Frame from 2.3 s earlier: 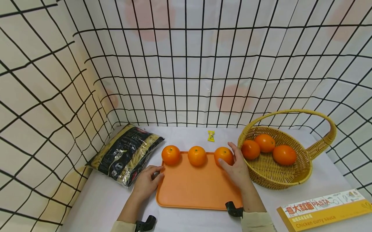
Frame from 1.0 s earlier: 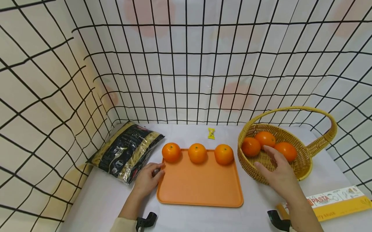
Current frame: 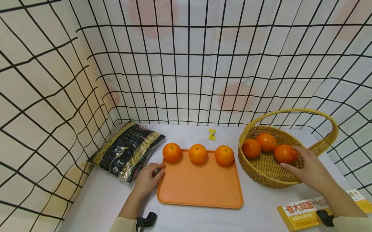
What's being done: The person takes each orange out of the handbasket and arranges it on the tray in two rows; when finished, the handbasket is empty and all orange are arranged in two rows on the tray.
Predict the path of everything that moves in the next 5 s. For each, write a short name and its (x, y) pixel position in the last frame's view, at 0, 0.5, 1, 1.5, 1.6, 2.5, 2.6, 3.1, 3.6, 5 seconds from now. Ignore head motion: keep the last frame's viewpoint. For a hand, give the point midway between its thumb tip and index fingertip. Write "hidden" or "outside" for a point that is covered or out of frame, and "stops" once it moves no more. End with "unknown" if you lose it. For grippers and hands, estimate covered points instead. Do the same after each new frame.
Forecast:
orange: (285, 154) (285, 154) (283, 153) (283, 153) (283, 153) (283, 153) (282, 154) (282, 154) (282, 153) (276, 157)
right hand: (288, 154) (283, 149) (279, 151) (280, 151) (279, 151) (280, 151) (279, 152) (278, 151) (282, 147) (272, 154)

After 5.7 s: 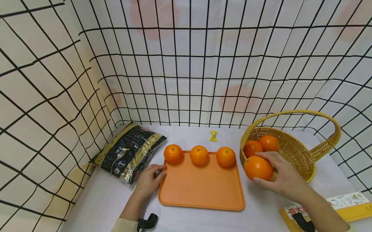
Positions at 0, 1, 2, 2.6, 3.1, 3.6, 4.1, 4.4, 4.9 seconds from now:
orange: (258, 169) (224, 188) (196, 196) (181, 196) (172, 195) (170, 192) (168, 192) stops
right hand: (254, 167) (223, 187) (197, 195) (181, 195) (173, 193) (171, 191) stops

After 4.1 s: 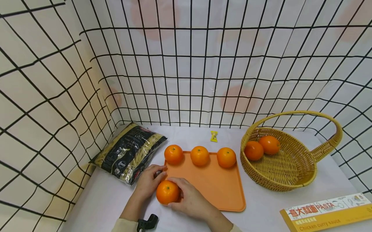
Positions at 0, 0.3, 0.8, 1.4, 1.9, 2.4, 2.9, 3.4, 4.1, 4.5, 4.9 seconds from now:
right hand: (170, 191) (169, 191) (170, 189) (185, 177) (206, 167) (229, 159) (252, 152) (267, 152) (277, 145) (275, 144) (274, 143)

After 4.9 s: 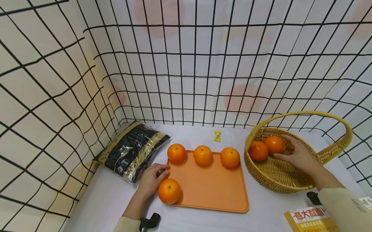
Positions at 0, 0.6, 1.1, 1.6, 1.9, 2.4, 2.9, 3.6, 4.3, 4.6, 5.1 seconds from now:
orange: (274, 145) (274, 145) (274, 145) (274, 145) (274, 146) (278, 145) (281, 143) (280, 146) (278, 152) (273, 155) (260, 159)
right hand: (279, 144) (277, 144) (278, 144) (278, 143) (278, 143) (279, 142) (282, 140) (280, 144) (277, 150) (272, 153) (259, 159)

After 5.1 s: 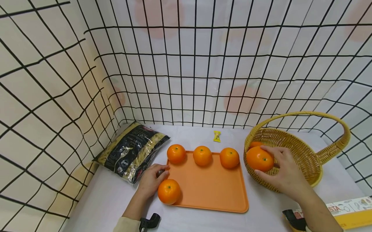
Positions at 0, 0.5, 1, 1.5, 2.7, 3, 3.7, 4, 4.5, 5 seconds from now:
orange: (260, 159) (242, 167) (226, 182) (216, 189) (203, 196) (202, 195) (201, 195) stops
right hand: (259, 159) (240, 168) (224, 181) (214, 189) (202, 193) stops

